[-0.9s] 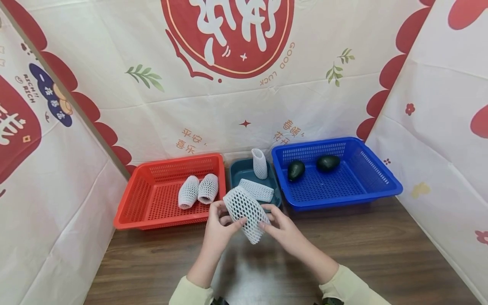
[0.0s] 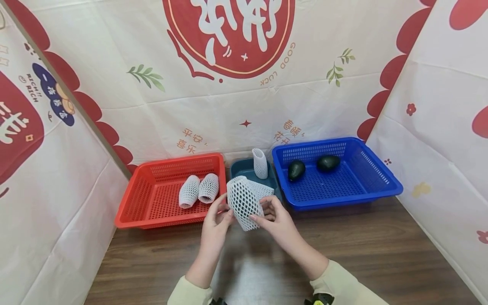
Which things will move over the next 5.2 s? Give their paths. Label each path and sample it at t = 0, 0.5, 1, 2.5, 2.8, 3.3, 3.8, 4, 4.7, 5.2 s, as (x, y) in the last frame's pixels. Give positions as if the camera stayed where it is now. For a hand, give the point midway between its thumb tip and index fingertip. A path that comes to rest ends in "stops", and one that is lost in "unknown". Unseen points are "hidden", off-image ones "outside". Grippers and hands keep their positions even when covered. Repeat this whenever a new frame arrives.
avocado in white foam net: (245, 202) (227, 205) (213, 209) (162, 190) (166, 189) (169, 194) (174, 192) (175, 192) (169, 194) (167, 194)
left hand: (237, 202) (233, 200) (216, 203) (166, 185) (171, 184) (179, 190) (177, 188) (179, 188) (174, 184) (179, 179)
right hand: (263, 209) (248, 221) (240, 220) (221, 215) (222, 215) (222, 216) (222, 216) (222, 216) stops

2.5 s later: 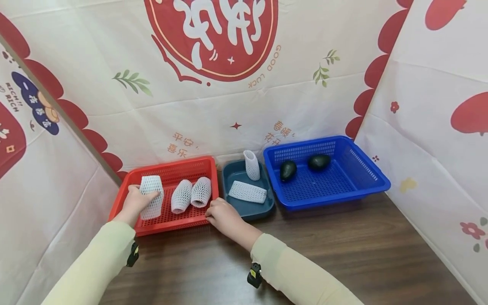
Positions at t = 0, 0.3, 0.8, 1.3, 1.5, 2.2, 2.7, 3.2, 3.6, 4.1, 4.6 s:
avocado in white foam net: (152, 196) (156, 195) (160, 199) (165, 198) (166, 197) (160, 199) stops
left hand: (156, 190) (162, 189) (170, 195) (168, 193) (170, 193) (165, 189) (170, 184) (203, 183) (245, 189) (288, 199) (303, 204)
right hand: (213, 219) (214, 219) (214, 219) (214, 219) (214, 219) (214, 219) (217, 218) (247, 202) (266, 184) (282, 172) (290, 169)

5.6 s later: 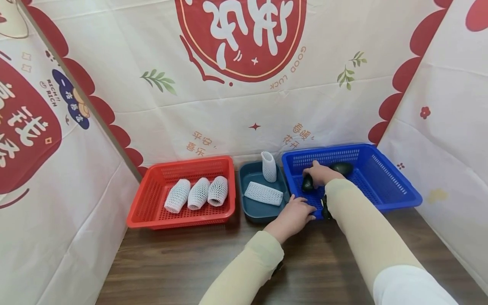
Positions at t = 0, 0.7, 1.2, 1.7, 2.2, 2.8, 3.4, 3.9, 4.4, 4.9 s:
dark green avocado: (308, 181) (309, 180) (314, 168) (322, 172) (310, 189) (290, 211) (275, 230) (274, 233) stops
left hand: (324, 214) (323, 214) (323, 213) (323, 211) (308, 189) (280, 206) (266, 226) (267, 233) stops
right hand: (316, 181) (315, 181) (318, 163) (336, 161) (325, 178) (302, 203) (294, 227) stops

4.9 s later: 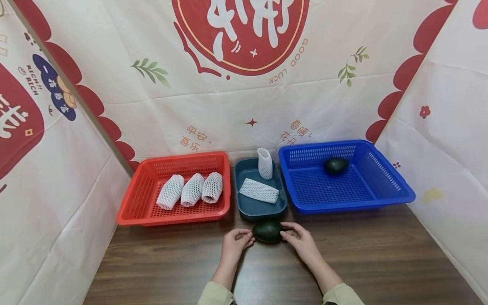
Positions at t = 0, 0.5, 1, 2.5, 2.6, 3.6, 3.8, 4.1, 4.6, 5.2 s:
left hand: (259, 233) (258, 233) (257, 232) (251, 235) (250, 236) (261, 218) stops
right hand: (289, 228) (290, 228) (287, 231) (291, 230) (291, 231) (276, 197) (276, 198) (277, 198) (276, 199) (273, 197)

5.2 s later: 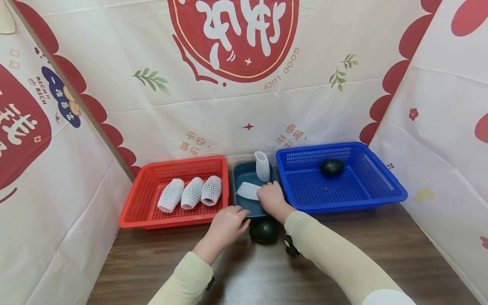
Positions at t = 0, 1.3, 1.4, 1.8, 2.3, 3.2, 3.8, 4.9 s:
dark green avocado: (264, 231) (264, 231) (264, 231) (264, 231) (264, 232) (270, 214) (268, 213) (253, 215)
white foam net sleeve: (253, 191) (259, 211) (259, 213) (254, 209) (245, 217) (234, 218) (239, 218) (241, 216)
left hand: (257, 217) (263, 213) (262, 213) (254, 211) (245, 217) (233, 221) (234, 218) (252, 217)
right hand: (270, 198) (278, 215) (277, 217) (288, 212) (279, 227) (285, 212) (283, 210) (264, 214)

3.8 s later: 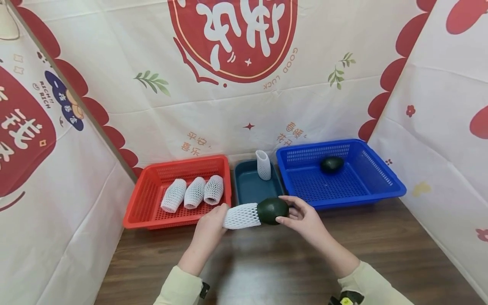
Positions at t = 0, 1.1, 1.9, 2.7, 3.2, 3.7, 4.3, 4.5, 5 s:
dark green avocado: (271, 211) (256, 213) (248, 214) (246, 215) (251, 218) (252, 212) (249, 204) (247, 204) (241, 197)
white foam net sleeve: (242, 216) (244, 215) (243, 215) (245, 215) (249, 218) (249, 212) (247, 204) (245, 203) (241, 197)
left hand: (237, 216) (255, 215) (258, 211) (260, 213) (262, 216) (251, 209) (255, 208) (254, 206) (244, 205)
right hand: (285, 208) (267, 212) (265, 215) (266, 209) (260, 214) (268, 208) (270, 205) (268, 207) (263, 210)

